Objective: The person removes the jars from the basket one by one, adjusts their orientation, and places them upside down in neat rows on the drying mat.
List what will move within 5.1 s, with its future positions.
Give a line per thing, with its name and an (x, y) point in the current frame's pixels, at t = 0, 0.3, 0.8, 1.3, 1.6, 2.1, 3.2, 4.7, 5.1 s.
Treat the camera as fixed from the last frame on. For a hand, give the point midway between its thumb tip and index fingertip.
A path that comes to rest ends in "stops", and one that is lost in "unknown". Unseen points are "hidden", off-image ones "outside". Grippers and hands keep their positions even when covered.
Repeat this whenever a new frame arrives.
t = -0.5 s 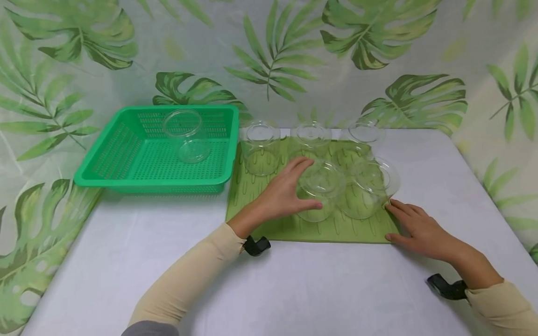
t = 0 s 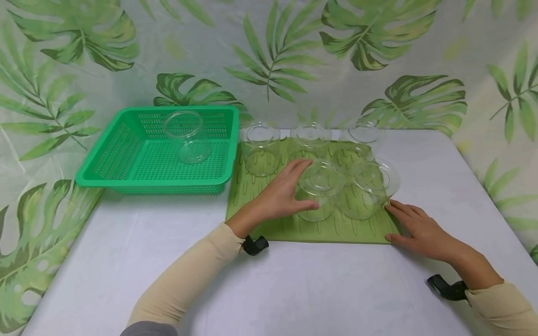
clear plastic jar: (189, 137) (189, 137) (189, 137) (189, 137) (189, 137) (189, 137) (188, 137) (174, 115) (167, 118)
left hand: (319, 182) (312, 183) (274, 175) (217, 135) (194, 125) (190, 122) (180, 124) (167, 103) (158, 108)

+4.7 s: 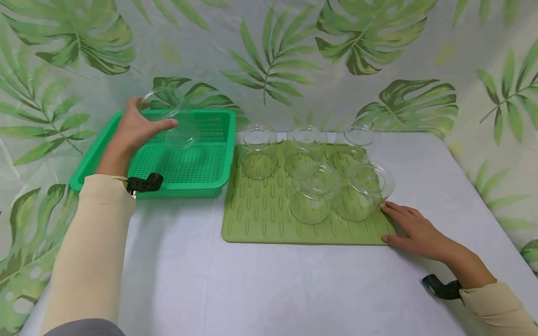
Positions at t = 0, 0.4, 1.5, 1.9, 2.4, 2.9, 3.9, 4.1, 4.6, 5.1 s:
clear plastic jar: (171, 119) (164, 122) (168, 159) (192, 201) (207, 217) (219, 217) (250, 213) (252, 213) (258, 218) (256, 221)
left hand: (164, 107) (155, 111) (161, 151) (194, 198) (209, 211) (224, 212) (256, 211) (259, 211) (263, 215) (263, 219)
right hand: (384, 222) (384, 222) (385, 221) (389, 227) (403, 221) (432, 198) (314, 198) (297, 208) (271, 221) (264, 224)

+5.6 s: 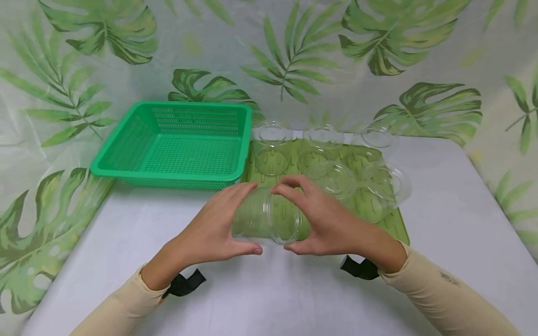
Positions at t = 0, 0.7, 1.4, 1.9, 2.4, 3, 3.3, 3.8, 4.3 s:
clear plastic jar: (264, 214) (259, 211) (260, 212) (258, 205) (257, 199) (249, 193) (252, 191) (250, 192) (256, 183)
left hand: (264, 215) (243, 209) (241, 211) (243, 200) (252, 194) (245, 187) (248, 184) (246, 185) (259, 175)
right hand: (280, 220) (292, 215) (295, 217) (287, 216) (288, 214) (389, 237) (415, 232) (401, 223) (394, 228)

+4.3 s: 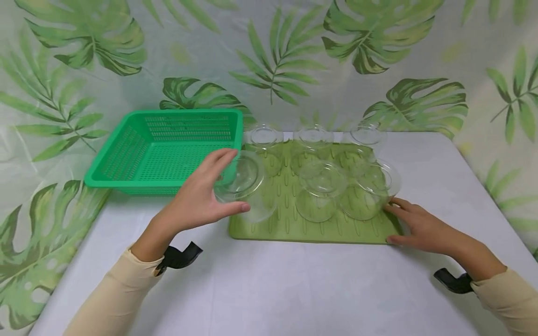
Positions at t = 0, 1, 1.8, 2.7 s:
clear plastic jar: (246, 186) (267, 189) stops
left hand: (249, 178) (271, 181) (272, 179) (245, 186)
right hand: (386, 223) (387, 225) (386, 224) (409, 214)

